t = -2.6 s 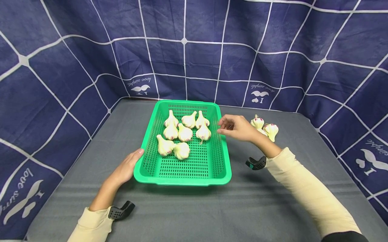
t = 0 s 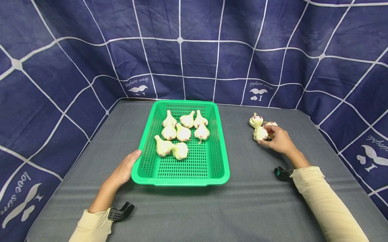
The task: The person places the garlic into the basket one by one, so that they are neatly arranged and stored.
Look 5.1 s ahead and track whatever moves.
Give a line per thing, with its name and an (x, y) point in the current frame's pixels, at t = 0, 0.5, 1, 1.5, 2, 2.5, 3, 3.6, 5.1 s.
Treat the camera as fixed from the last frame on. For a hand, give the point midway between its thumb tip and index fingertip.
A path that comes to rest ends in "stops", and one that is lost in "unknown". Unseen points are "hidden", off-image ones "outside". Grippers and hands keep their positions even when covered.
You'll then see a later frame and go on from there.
white garlic bulb: (261, 134) (259, 134) (255, 133) (252, 133) (249, 133) (248, 133) (247, 132) (245, 127) (222, 123)
right hand: (262, 136) (260, 137) (254, 135) (250, 136) (247, 136) (245, 136) (244, 136) (243, 129) (222, 125)

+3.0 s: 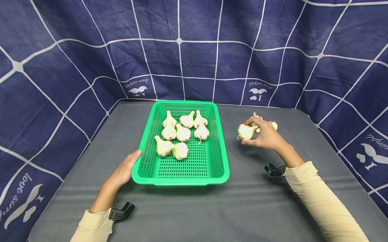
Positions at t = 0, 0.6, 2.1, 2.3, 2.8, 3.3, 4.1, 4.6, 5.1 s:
white garlic bulb: (246, 132) (245, 126) (222, 123) (217, 124) (205, 131) (199, 137) (197, 147) stops
right hand: (243, 135) (242, 129) (222, 124) (217, 127) (205, 133) (197, 139) (193, 147) (191, 139) (195, 134)

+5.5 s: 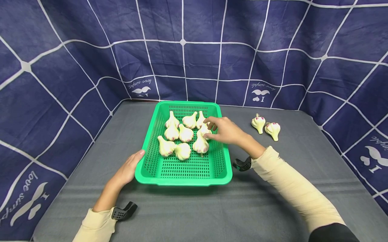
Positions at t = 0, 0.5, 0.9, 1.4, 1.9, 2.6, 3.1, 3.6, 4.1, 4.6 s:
right hand: (202, 130) (209, 128) (216, 125) (230, 124) (246, 122) (265, 120) (273, 118) (275, 121) stops

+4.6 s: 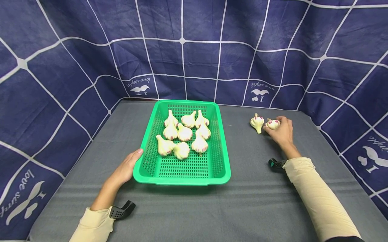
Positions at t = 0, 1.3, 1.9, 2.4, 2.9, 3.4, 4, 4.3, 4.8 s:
white garlic bulb: (273, 124) (259, 124) (255, 122) (251, 123) (246, 121) (242, 122) (236, 122) (236, 118) (230, 115)
right hand: (272, 123) (256, 122) (253, 123) (248, 123) (244, 121) (238, 121) (233, 123) (233, 119) (229, 116)

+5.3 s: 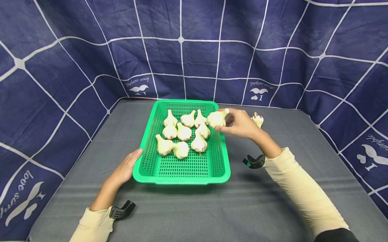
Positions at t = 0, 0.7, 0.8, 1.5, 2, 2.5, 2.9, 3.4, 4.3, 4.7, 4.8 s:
white garlic bulb: (216, 120) (198, 127) (196, 128) (184, 140) (174, 149) (171, 163) (168, 164) (166, 165) stops
right hand: (215, 121) (197, 128) (194, 128) (180, 143) (171, 151) (168, 164) stops

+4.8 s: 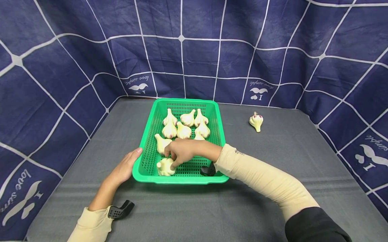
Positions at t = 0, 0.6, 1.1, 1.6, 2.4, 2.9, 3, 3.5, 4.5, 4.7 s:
right hand: (165, 165) (170, 162) (181, 154) (194, 147) (207, 138) (218, 132) (220, 132) (234, 129) (252, 126) (255, 124)

